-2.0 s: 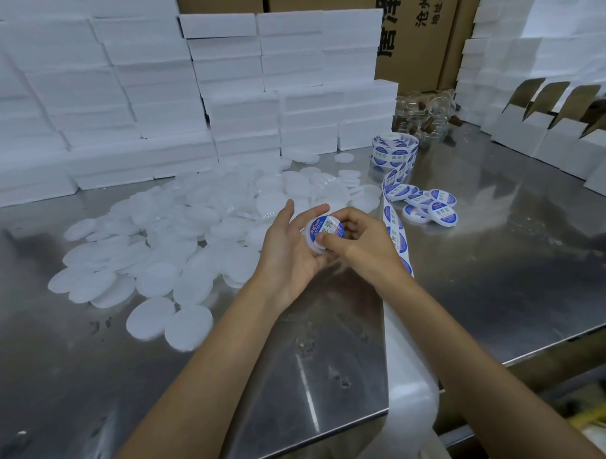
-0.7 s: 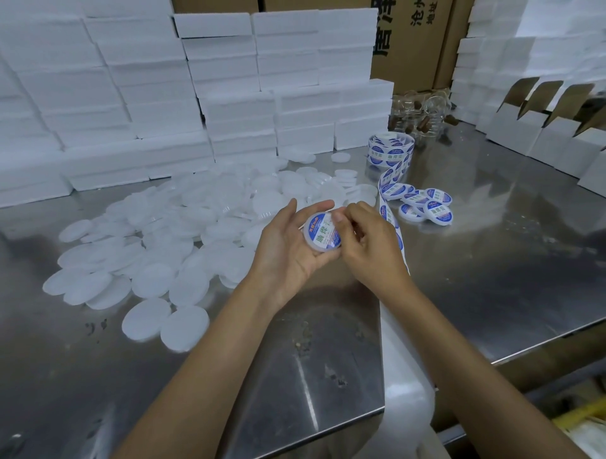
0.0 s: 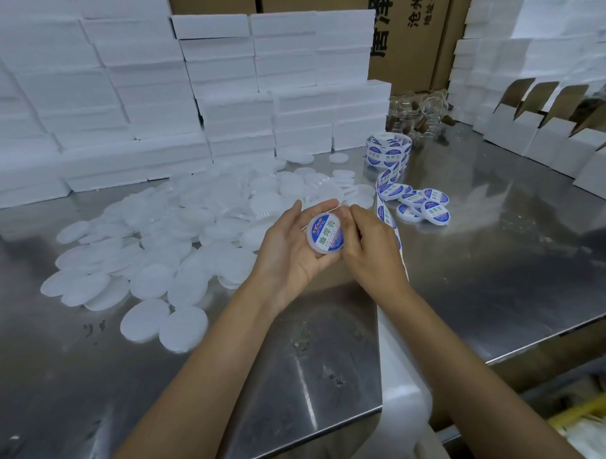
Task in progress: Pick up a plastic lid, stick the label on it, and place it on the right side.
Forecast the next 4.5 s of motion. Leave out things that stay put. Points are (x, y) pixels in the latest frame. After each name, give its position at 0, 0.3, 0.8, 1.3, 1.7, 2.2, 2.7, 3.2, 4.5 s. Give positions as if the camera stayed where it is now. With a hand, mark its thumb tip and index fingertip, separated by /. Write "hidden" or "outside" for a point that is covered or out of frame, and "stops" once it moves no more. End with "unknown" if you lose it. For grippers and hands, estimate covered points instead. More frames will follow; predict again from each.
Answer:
round white plastic lid: (325, 233) (316, 233) (307, 235) (323, 224) (312, 231) (458, 212) (476, 217) stops
round white plastic lid: hidden hidden hidden hidden hidden (321, 227) (321, 227) (315, 225) (309, 240)
strip of blue round labels: (395, 246) (395, 246) (395, 246) (395, 246) (395, 246) (395, 246) (395, 246) (395, 246) (333, 271)
left hand: (303, 205)/(336, 209) (315, 220)/(330, 211) (299, 208)/(311, 217) (336, 239)/(323, 203) (304, 200)/(304, 214) (291, 225)/(290, 205) (275, 224)/(282, 204) (313, 212)/(312, 203) (304, 241)/(320, 222)
right hand: (341, 211)/(344, 233) (324, 227)/(339, 239) (303, 237)/(330, 248) (339, 217)/(347, 241) (324, 220)/(339, 254) (448, 200)/(452, 219) (333, 234)/(326, 214) (321, 223)/(317, 227) (318, 282)/(323, 266)

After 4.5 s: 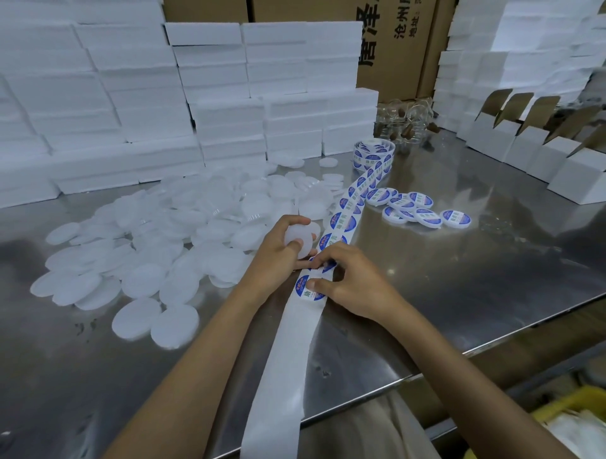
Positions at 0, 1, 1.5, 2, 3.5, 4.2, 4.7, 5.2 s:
round white plastic lid: (298, 240) (296, 242) (296, 242) (290, 246) (307, 230) (315, 237) (307, 230) (309, 231)
strip of blue round labels: (320, 269) (315, 269) (313, 271) (324, 263) (373, 260) stops
left hand: (293, 242)/(308, 223) (290, 244)/(307, 223) (289, 245)/(306, 225) (293, 232)/(304, 231) (302, 214)/(318, 213) (296, 212)/(324, 218) (301, 214)/(318, 211) (308, 227)/(320, 210)
right hand: (307, 280)/(311, 265) (301, 278)/(301, 270) (305, 279)/(305, 272) (320, 226)/(331, 217) (291, 235)/(320, 236) (307, 222)/(322, 241) (289, 237)/(306, 231) (329, 216)/(322, 240)

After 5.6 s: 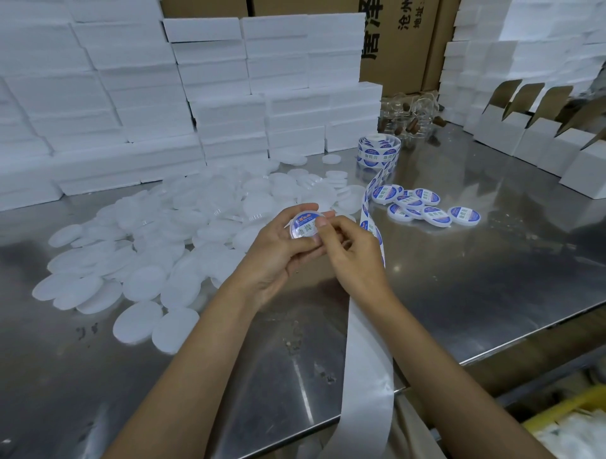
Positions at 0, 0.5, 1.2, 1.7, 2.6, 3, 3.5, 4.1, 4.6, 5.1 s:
round white plastic lid: (307, 227) (295, 242) (426, 215) (424, 225) stops
round white plastic lid: hidden hidden (311, 230) (311, 230) (307, 230) (307, 233) (307, 242) (301, 248) (298, 250) (308, 244)
strip of blue round labels: (367, 341) (367, 341) (367, 341) (367, 341) (367, 341) (364, 266) (329, 270) (317, 275) (320, 283) (370, 342)
left hand: (321, 237)/(320, 209) (295, 205)/(302, 221) (308, 227)/(311, 228) (283, 240)/(295, 227) (308, 227)/(310, 211) (309, 233)/(314, 213) (305, 250)/(318, 223) (296, 254)/(312, 234) (292, 252)/(313, 239) (289, 222)/(321, 229)
right hand: (321, 217)/(312, 231) (306, 230)/(314, 259) (432, 211)/(437, 233) (336, 218)/(335, 212) (297, 240)/(310, 210) (361, 292)/(359, 270) (315, 284)/(321, 268) (302, 287)/(308, 280) (339, 245)/(347, 243) (310, 246)/(322, 229)

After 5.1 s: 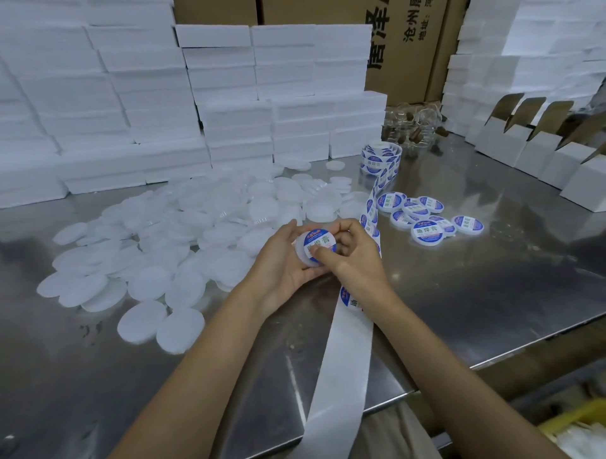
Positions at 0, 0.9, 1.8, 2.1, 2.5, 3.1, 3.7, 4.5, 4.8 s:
round white plastic lid: (312, 248) (319, 241) (331, 246) (322, 240) (324, 235) (334, 238) (338, 241) (336, 237) (340, 235)
left hand: (295, 226)/(325, 234) (302, 219)/(328, 224) (335, 226)/(351, 228) (324, 223)/(337, 222) (321, 219)/(332, 217) (337, 238)/(335, 218) (329, 224)/(338, 220) (305, 222)/(323, 228) (323, 243)/(337, 235)
right hand: (315, 250)/(327, 234) (304, 247)/(336, 223) (344, 225)/(348, 241) (310, 243)/(332, 236) (315, 241)/(328, 230) (352, 223)/(339, 222) (344, 224)/(341, 229) (341, 226)/(344, 221) (336, 233)/(340, 225)

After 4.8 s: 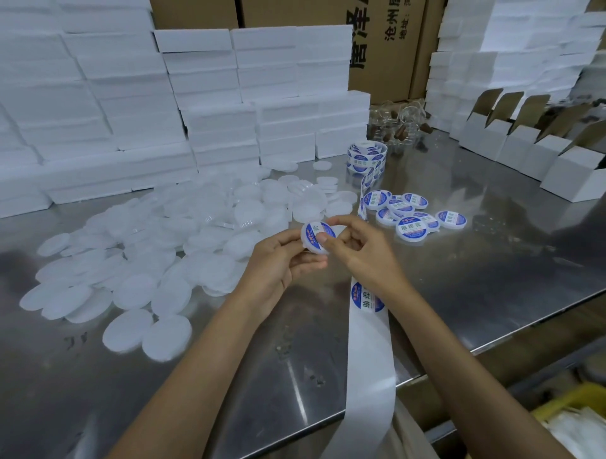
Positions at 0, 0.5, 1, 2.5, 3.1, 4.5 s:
round white plastic lid: (318, 237) (410, 221) (400, 243) stops
round white plastic lid: hidden (338, 229) (335, 229) (298, 251) (296, 253) (301, 245)
strip of blue round labels: (365, 293) (365, 293) (365, 293) (319, 280) (308, 279) (352, 327)
left hand: (308, 243)/(321, 236) (300, 248)/(307, 241) (291, 250)/(304, 243) (302, 244)/(313, 234) (297, 239)/(311, 235) (288, 217)/(312, 223)
right hand: (320, 234)/(324, 225) (417, 214)/(421, 219) (339, 226)/(340, 227) (304, 292)/(312, 277) (314, 261)/(315, 257) (295, 248)/(323, 223)

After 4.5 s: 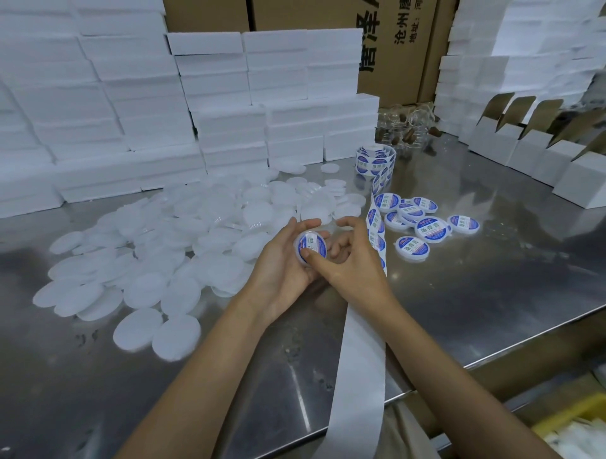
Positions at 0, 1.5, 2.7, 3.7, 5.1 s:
round white plastic lid: (311, 247) (319, 235) (317, 246) (438, 243) (421, 237)
left hand: (298, 220)/(322, 226) (332, 245)/(322, 214) (310, 228)/(313, 231) (305, 246)/(304, 228) (295, 238)/(303, 233)
right hand: (304, 250)/(332, 226) (333, 225)/(334, 240) (322, 241)/(318, 225) (436, 233)/(441, 219) (333, 214)/(349, 203)

